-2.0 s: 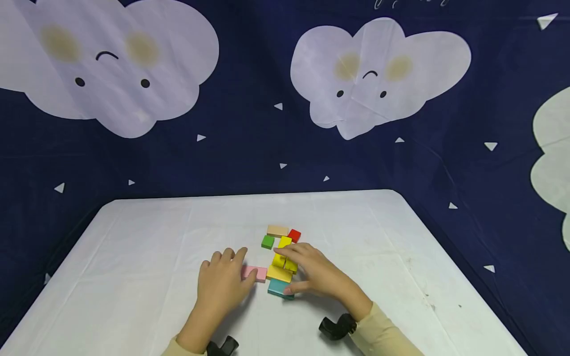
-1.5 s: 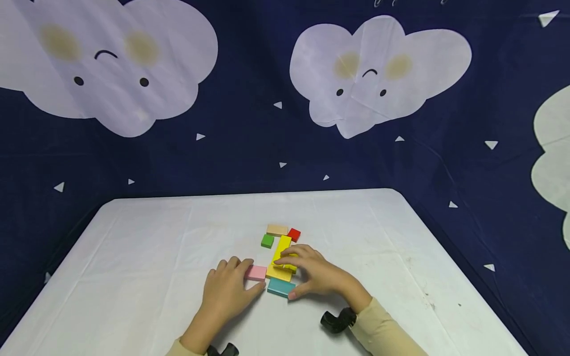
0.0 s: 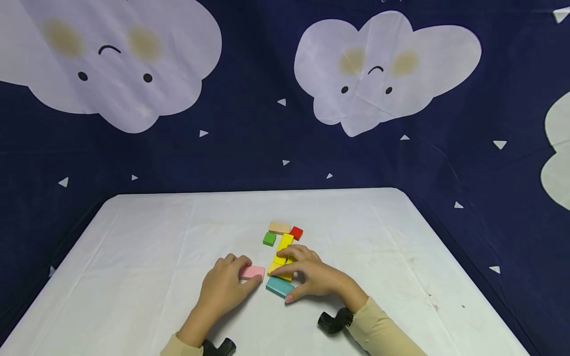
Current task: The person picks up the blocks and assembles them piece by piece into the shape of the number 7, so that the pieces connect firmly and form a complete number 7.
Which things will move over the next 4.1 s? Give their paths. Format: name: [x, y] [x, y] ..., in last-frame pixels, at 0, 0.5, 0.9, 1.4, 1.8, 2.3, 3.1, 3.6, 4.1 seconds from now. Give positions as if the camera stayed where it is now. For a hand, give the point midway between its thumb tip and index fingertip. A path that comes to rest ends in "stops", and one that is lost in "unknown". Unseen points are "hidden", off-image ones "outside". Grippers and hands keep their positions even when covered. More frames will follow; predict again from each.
pink block: [253, 272] [249, 272] [244, 277] stops
teal block: [281, 288] [279, 289] [279, 291] [278, 291] [279, 291] [278, 293] [277, 293] [276, 298] [276, 300]
right hand: [278, 289] [277, 291] [277, 294] [276, 296] [276, 295] [275, 297] [273, 298] [271, 302] [269, 304]

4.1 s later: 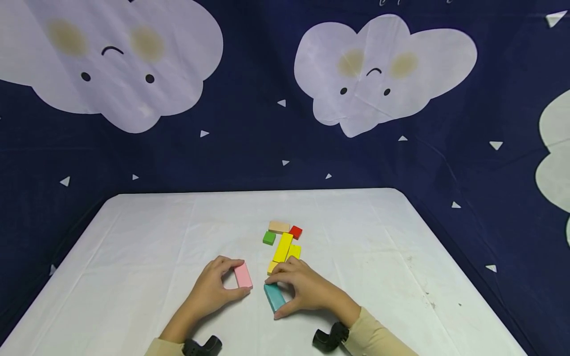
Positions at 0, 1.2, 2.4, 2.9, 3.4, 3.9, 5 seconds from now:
pink block: [243, 276] hidden [243, 276] [243, 276] [243, 276] [242, 276] [263, 266]
teal block: [275, 298] [314, 284] [319, 293] stops
right hand: [269, 301] [308, 287] [316, 295] [317, 297] [318, 297] stops

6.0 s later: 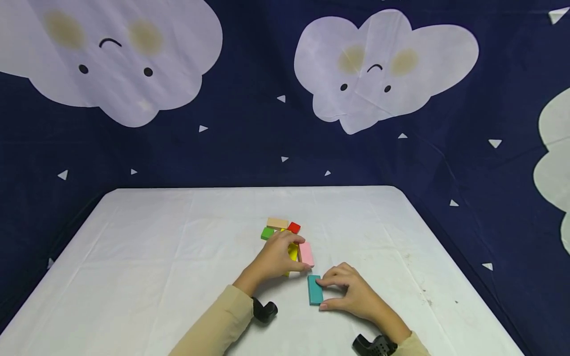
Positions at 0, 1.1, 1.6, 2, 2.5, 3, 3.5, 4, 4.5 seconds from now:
pink block: [306, 254] [311, 261] stops
left hand: [308, 254] [312, 262] stops

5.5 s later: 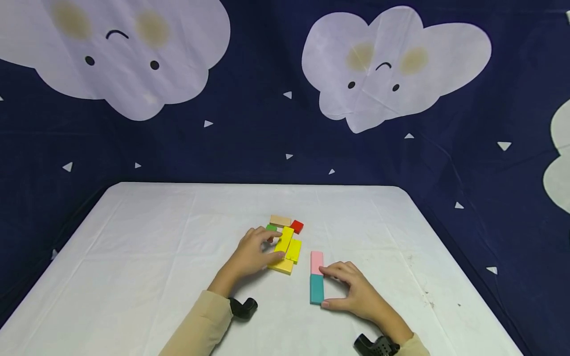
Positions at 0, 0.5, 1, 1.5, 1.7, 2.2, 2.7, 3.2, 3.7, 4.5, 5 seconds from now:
orange-yellow block: [281, 265] [281, 264] [282, 263] [269, 261] [267, 262] [267, 260] [266, 260] [273, 251] [295, 241] [316, 239] [317, 241]
left hand: [284, 245] [286, 259] [285, 259] [271, 261] [268, 263] [267, 263] [266, 263] [274, 253] [296, 241] [317, 239] [318, 241]

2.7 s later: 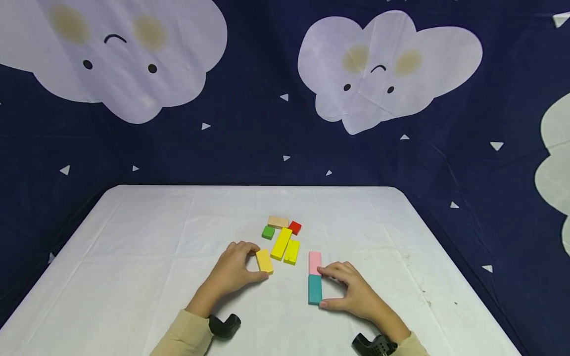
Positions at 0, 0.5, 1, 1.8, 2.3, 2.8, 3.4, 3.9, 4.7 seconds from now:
orange-yellow block: [265, 261] [271, 252] [293, 241] [313, 239] stops
left hand: [264, 263] [272, 254] [294, 242] [314, 240] [315, 242] [315, 242] [316, 242] [316, 242] [315, 246]

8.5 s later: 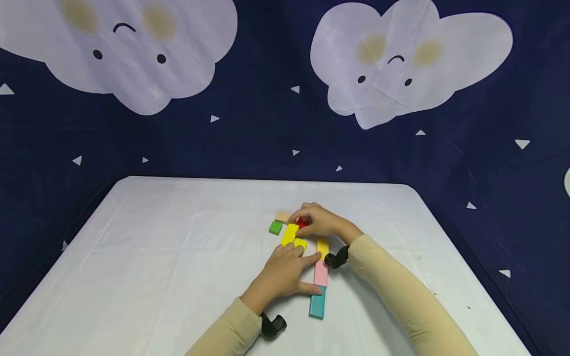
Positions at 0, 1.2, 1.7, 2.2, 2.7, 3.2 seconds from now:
long bright yellow block: [289, 237] [292, 231] [310, 221] [326, 222] stops
right hand: [292, 230] [300, 228] [318, 219] [335, 221] [337, 218] [331, 216]

